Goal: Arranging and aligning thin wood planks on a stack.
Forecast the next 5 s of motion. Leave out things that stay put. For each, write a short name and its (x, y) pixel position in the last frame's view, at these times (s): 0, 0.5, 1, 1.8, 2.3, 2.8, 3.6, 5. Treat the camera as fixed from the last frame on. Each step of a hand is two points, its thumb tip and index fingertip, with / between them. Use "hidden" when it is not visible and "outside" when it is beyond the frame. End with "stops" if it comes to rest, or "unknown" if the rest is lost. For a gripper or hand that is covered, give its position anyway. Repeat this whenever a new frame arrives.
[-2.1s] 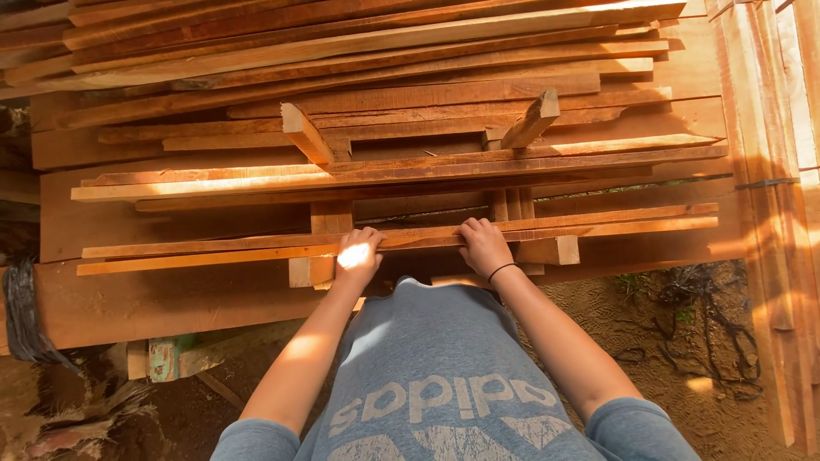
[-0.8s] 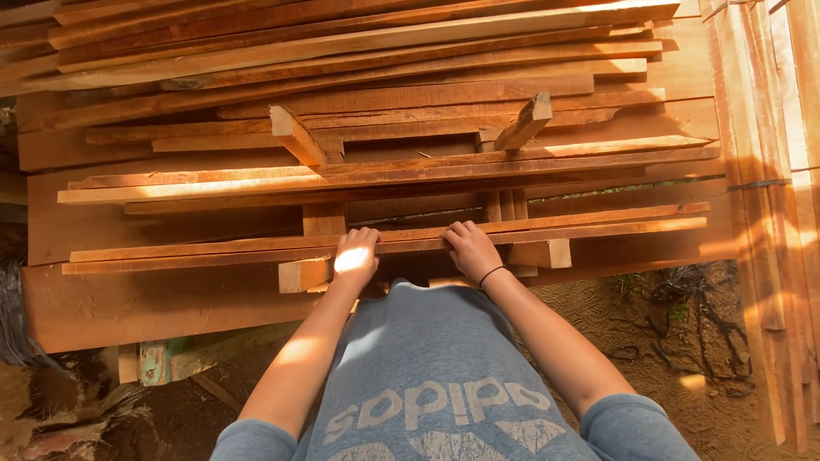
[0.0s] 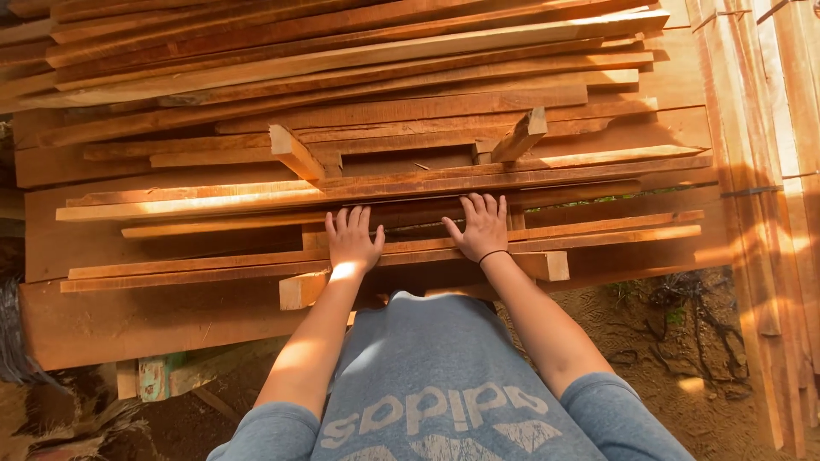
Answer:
short thin wood plank: (382, 211) (385, 223) (390, 232) (393, 234) (390, 238) (392, 243) (394, 247) (393, 250)
left hand: (380, 228)/(367, 210) (374, 234)/(360, 217) (379, 239)/(372, 230) (377, 221)/(369, 227) (379, 225)/(370, 232) (377, 241)/(376, 241) (395, 241)/(386, 237) (383, 272)/(380, 244)
right hand: (446, 222)/(463, 198) (454, 226)/(465, 207) (451, 219)/(463, 223) (445, 224)/(461, 224) (446, 220)/(460, 221) (449, 244)/(459, 227) (437, 243)/(449, 236) (451, 268)/(451, 243)

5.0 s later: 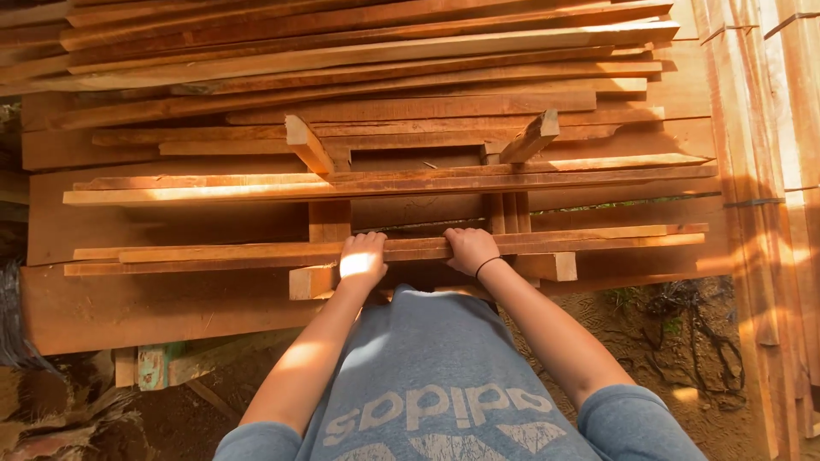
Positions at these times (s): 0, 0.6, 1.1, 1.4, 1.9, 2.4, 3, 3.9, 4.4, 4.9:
long pale-edged wood plank: (391, 187) (391, 187) (391, 187) (387, 191) (393, 205) (393, 223) (393, 227) (391, 223) (391, 230) (396, 232)
left hand: (384, 267)/(382, 239) (415, 266)/(388, 238) (382, 209)/(361, 181) (381, 209)/(363, 191) (381, 207)/(368, 204) (380, 209)/(367, 219) (381, 209)/(370, 230) (380, 211)/(369, 223) (374, 212)/(367, 228) (378, 214)/(370, 192)
right hand: (452, 265)/(453, 240) (436, 261)/(447, 237) (447, 206)/(468, 172) (450, 206)/(468, 182) (453, 206)/(463, 194) (452, 207)/(465, 211) (445, 210)/(459, 227) (447, 209)/(461, 216) (456, 207)/(470, 223) (455, 202)/(463, 185)

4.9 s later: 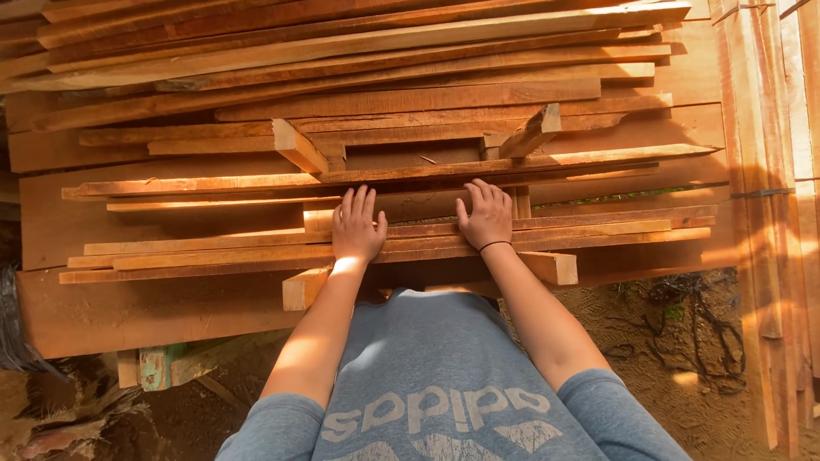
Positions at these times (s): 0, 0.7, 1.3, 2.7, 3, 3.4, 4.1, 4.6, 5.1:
short thin wood plank: (384, 191) (389, 191) (389, 194) (389, 221) (395, 216) (391, 223) stops
pointed wood plank with bark edge: (406, 172) (406, 172) (406, 172) (406, 172) (406, 172) (406, 172) (405, 179) (407, 205) (406, 205)
left hand: (380, 215)/(372, 192) (386, 217)/(376, 197) (386, 222)/(377, 201) (383, 215)/(371, 211) (381, 214)/(373, 214) (383, 216)/(372, 224) (385, 212)/(364, 182) (385, 212)/(374, 202) (389, 213)/(372, 198)
right hand: (459, 202)/(467, 185) (446, 213)/(465, 191) (445, 215)/(468, 191) (445, 214)/(466, 210) (453, 210)/(469, 209) (457, 209)/(464, 216) (450, 209)/(474, 169) (458, 207)/(465, 196) (455, 209)/(465, 192)

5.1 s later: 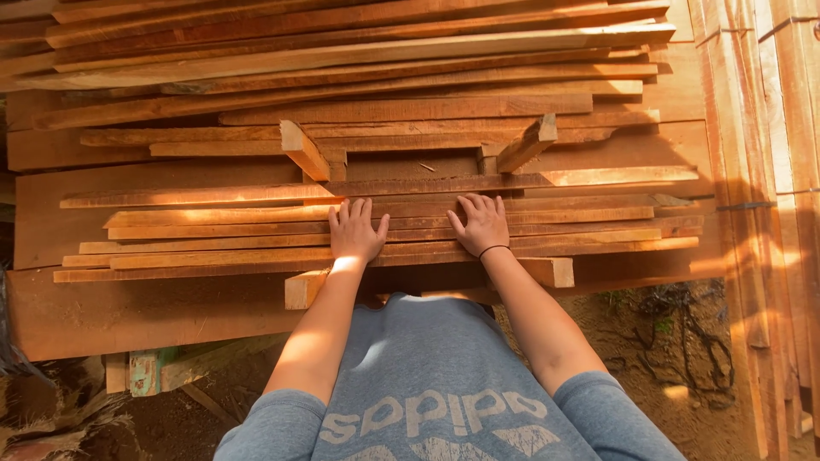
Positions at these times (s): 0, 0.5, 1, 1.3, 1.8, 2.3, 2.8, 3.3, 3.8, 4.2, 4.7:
pointed wood plank with bark edge: (402, 210) (399, 213) (404, 209) (404, 211) (402, 214) (403, 230) (401, 232) (409, 231) (405, 238) (406, 237) (411, 236)
left hand: (385, 217)/(368, 202) (376, 221)/(370, 208) (380, 218)/(371, 210) (379, 216)/(367, 208) (375, 209)/(370, 205) (379, 224)/(375, 221) (382, 236)/(375, 228) (398, 232)/(381, 227) (400, 237)/(387, 233) (401, 240)/(390, 225) (406, 248)/(390, 228)
right hand: (450, 214)/(460, 198) (445, 220)/(464, 203) (451, 217)/(462, 214) (445, 215)/(461, 205) (445, 217)/(463, 203) (449, 231)/(465, 226) (451, 238)/(465, 224) (439, 238)/(465, 229) (438, 240)/(456, 230) (439, 242)/(452, 222) (437, 252)/(448, 228)

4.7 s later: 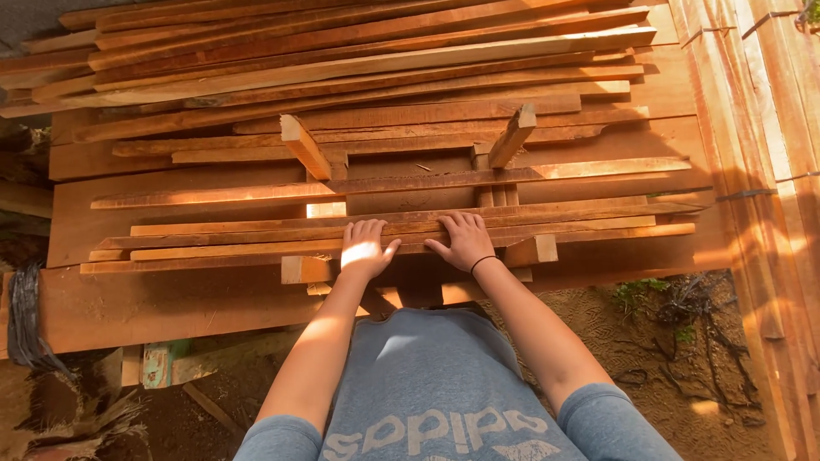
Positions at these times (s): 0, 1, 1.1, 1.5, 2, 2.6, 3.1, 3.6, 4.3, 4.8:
long tapered wood plank: (391, 184) (392, 184) (394, 184) (385, 176) (380, 184) (389, 204) (392, 214) (392, 222) (396, 223) (387, 218)
left hand: (398, 241)/(384, 223) (370, 203)/(363, 210) (372, 197)/(370, 192) (381, 196)/(357, 170) (383, 205)/(359, 178) (372, 205)/(361, 202) (371, 216)/(364, 209) (374, 233)/(369, 219) (384, 212)/(368, 223) (389, 213)/(371, 217)
right hand: (428, 243)/(439, 220) (442, 200)/(459, 176) (443, 193)/(459, 171) (430, 196)/(453, 163) (427, 198)/(449, 173) (432, 203)/(452, 197) (433, 211)/(449, 202) (433, 229)/(444, 213) (422, 226)/(447, 218) (421, 227)/(438, 210)

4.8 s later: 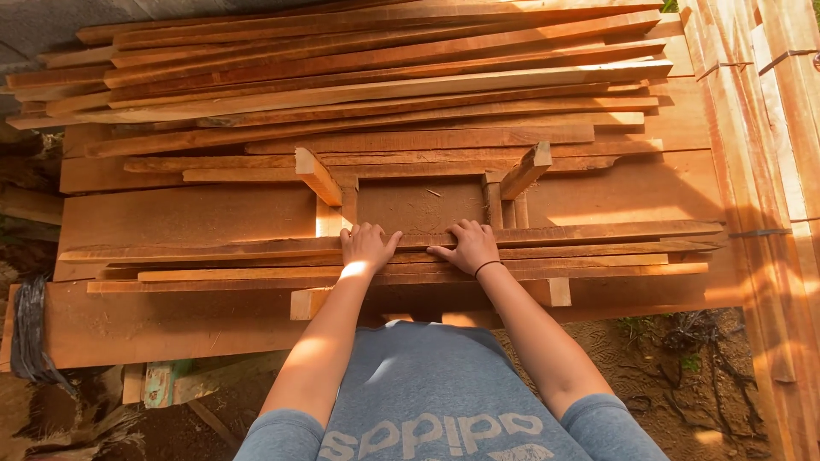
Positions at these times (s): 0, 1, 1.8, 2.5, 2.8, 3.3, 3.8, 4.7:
left hand: (399, 235)/(381, 237) (403, 243)/(384, 237) (406, 245)/(400, 226) (400, 242)/(393, 229) (405, 243)/(398, 230) (406, 251)/(400, 241) (411, 255)/(396, 242) (407, 249)/(403, 230)

